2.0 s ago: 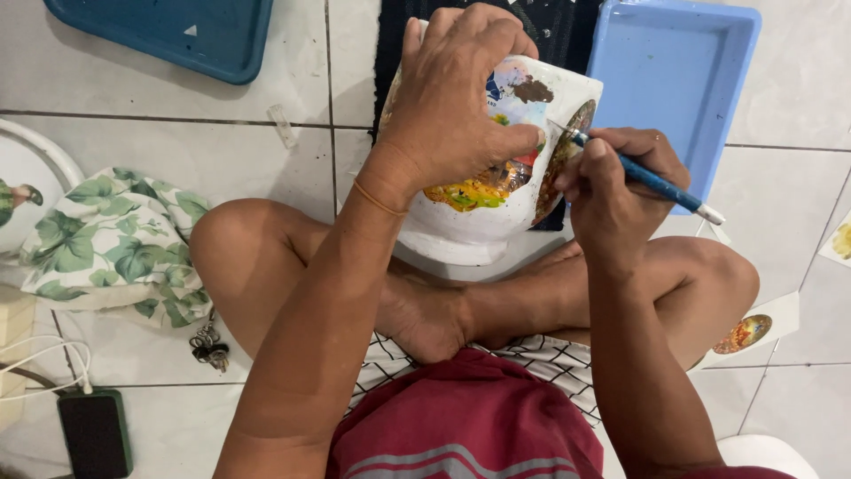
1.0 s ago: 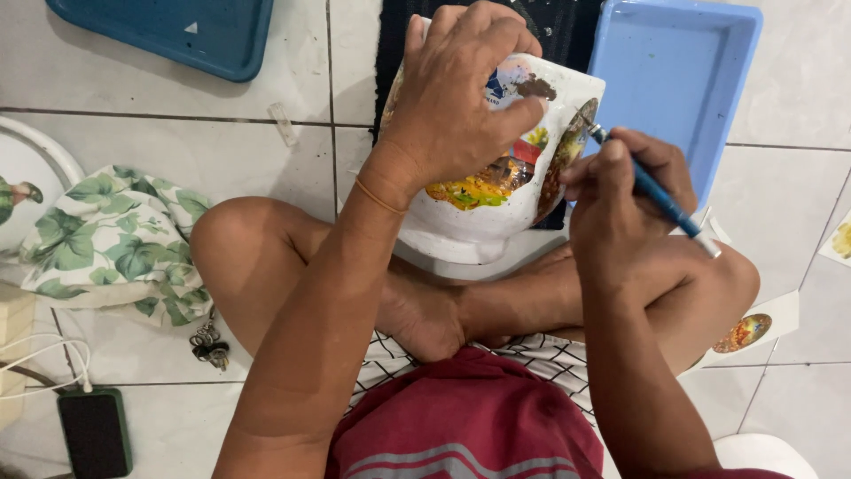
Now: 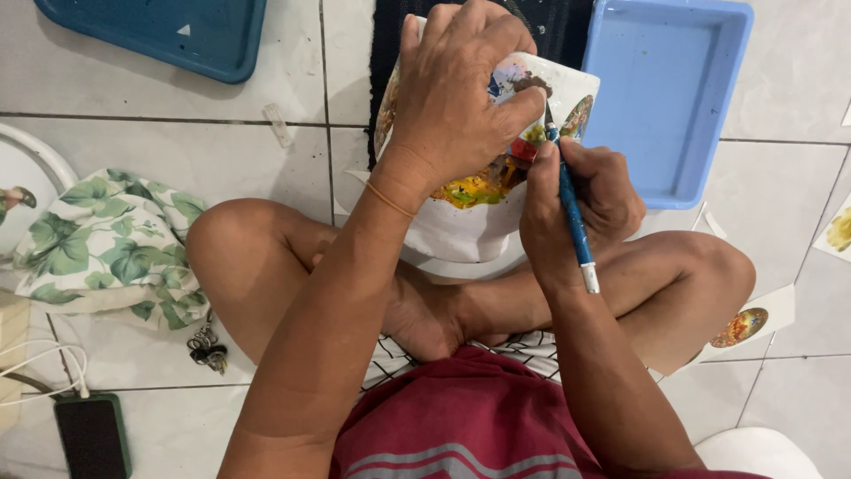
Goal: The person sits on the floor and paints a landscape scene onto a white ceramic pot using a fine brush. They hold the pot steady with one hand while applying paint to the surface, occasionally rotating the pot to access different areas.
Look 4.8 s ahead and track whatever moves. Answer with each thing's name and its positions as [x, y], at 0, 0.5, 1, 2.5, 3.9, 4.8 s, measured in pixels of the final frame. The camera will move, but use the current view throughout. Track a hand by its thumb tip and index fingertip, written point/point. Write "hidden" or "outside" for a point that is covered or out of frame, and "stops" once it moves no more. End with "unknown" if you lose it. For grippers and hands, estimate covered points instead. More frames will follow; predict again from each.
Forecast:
blue-handled craft knife: [570, 200] [566, 215] [591, 213] [628, 170] [649, 164] [637, 152]
left hand: [531, 89]/[524, 65] [530, 89]/[520, 69] [533, 88]/[523, 65] [533, 87]/[525, 63] [545, 27]/[493, 43] [529, 33]/[510, 73]
right hand: [554, 145]/[561, 158] [551, 163]/[556, 177] [560, 167]/[571, 179] [597, 123]/[608, 133] [602, 117]/[610, 121] [578, 118]/[591, 108]

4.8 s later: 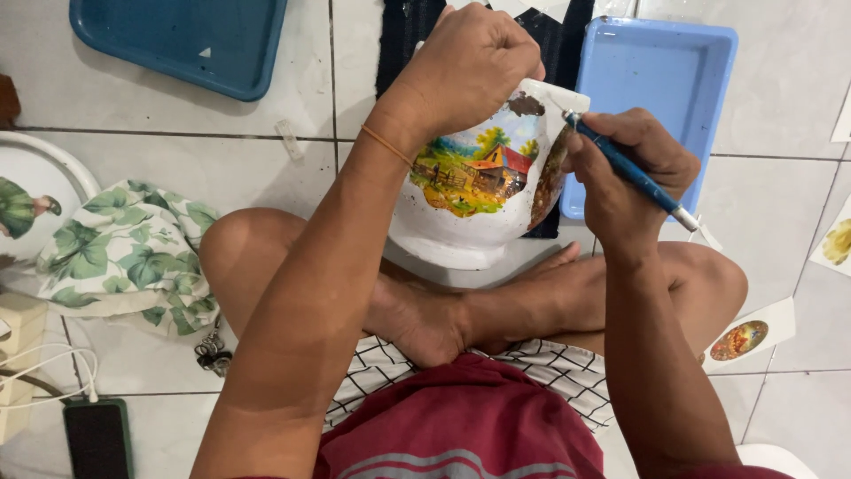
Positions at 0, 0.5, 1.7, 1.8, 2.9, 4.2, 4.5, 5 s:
blue-handled craft knife: [626, 166] [627, 160] [639, 138] [639, 138] [654, 150] [640, 165] [635, 153] [631, 142]
left hand: [525, 58]/[509, 93] [524, 60]/[490, 79] [525, 69]/[507, 94] [526, 69]/[510, 95] [528, 104]/[533, 90] stops
right hand: [571, 134]/[583, 126] [571, 131]/[583, 122] [597, 116]/[591, 110] [598, 115]/[590, 109] [615, 124]/[609, 117] [603, 129]/[598, 142] [594, 120]/[589, 128] [598, 117]/[594, 114]

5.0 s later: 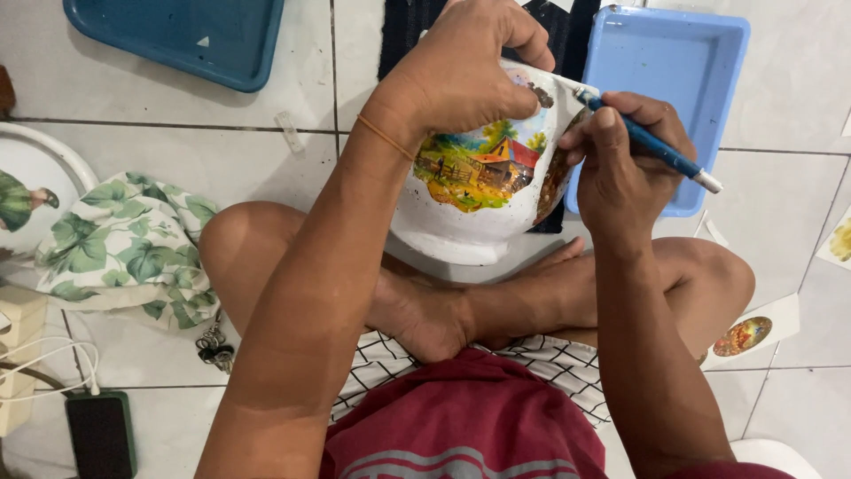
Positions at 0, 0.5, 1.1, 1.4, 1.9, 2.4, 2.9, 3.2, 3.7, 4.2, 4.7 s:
blue-handled craft knife: [641, 136] [640, 149] [640, 137] [641, 135] [648, 142] [649, 140] [665, 123] [663, 133] [655, 118] [658, 156] [645, 182]
left hand: [529, 100]/[539, 84] [532, 101]/[540, 84] [532, 100]/[538, 83] [525, 103]/[539, 85] [529, 104]/[539, 84] [528, 103]/[542, 85] [535, 105]/[544, 86] [532, 104]/[544, 89] [531, 104]/[543, 90] [547, 73]/[539, 85] [549, 71]/[533, 68]
right hand: [607, 110]/[603, 107] [604, 126]/[601, 121] [606, 113]/[603, 109] [609, 110]/[603, 107] [616, 114]/[609, 114] [604, 115]/[602, 117] [615, 106]/[613, 109] [616, 113]/[614, 113] [620, 98]/[616, 98] [621, 128]/[617, 129] [605, 155]/[602, 155]

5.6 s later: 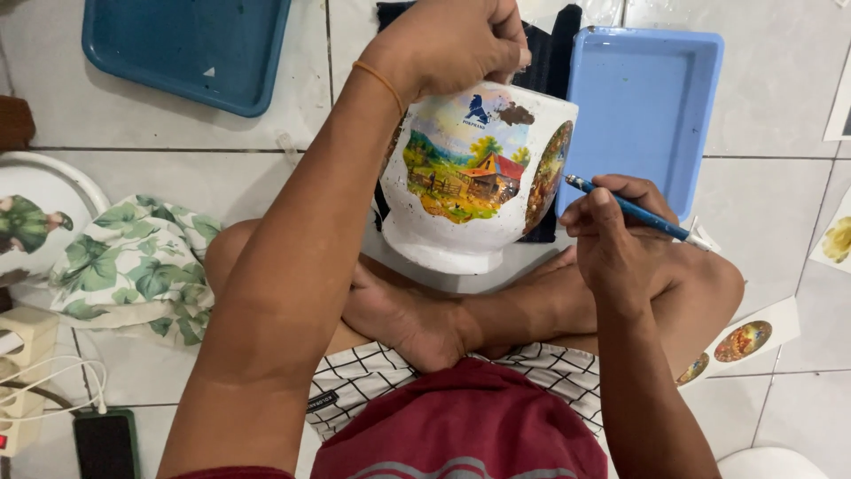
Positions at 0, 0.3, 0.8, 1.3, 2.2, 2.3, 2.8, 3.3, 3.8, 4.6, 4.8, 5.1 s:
blue-handled craft knife: [637, 212] [660, 137] [627, 84] [624, 92] [613, 109] [612, 111] [607, 115] [620, 106] [624, 90] [639, 84] [641, 84] [644, 90]
left hand: [519, 60]/[503, 71] [531, 61]/[513, 80] [539, 68]/[528, 83] [537, 68]/[526, 85] stops
right hand: [600, 187]/[595, 185] [601, 113]/[599, 113] [550, 79]/[554, 87] [552, 82]/[555, 94] [542, 87]/[551, 98] [540, 87]/[550, 99] [536, 89]/[546, 105] [547, 88]/[555, 97] [552, 83]/[556, 97] [568, 79]/[572, 91] [569, 81]/[573, 90] [573, 83]/[579, 93]

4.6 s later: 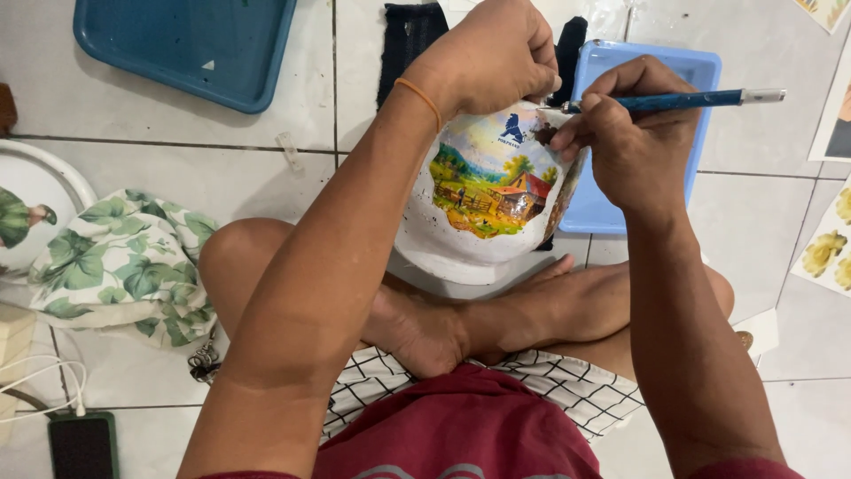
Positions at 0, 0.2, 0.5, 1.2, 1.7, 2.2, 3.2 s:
blue-handled craft knife: [661, 102] [663, 102] [665, 108] [663, 113] [662, 111] [665, 111] [733, 280]
left hand: [554, 79]/[545, 92] [553, 80]/[545, 92] [551, 80]/[542, 90] [542, 68]/[541, 78] [542, 49]/[539, 57] [529, 30]/[521, 49] outside
right hand: [589, 93]/[593, 105] [590, 94]/[594, 104] [594, 97]/[599, 107] [602, 102]/[604, 109] [598, 100]/[600, 109] [600, 101]/[601, 110] [700, 250]/[699, 255]

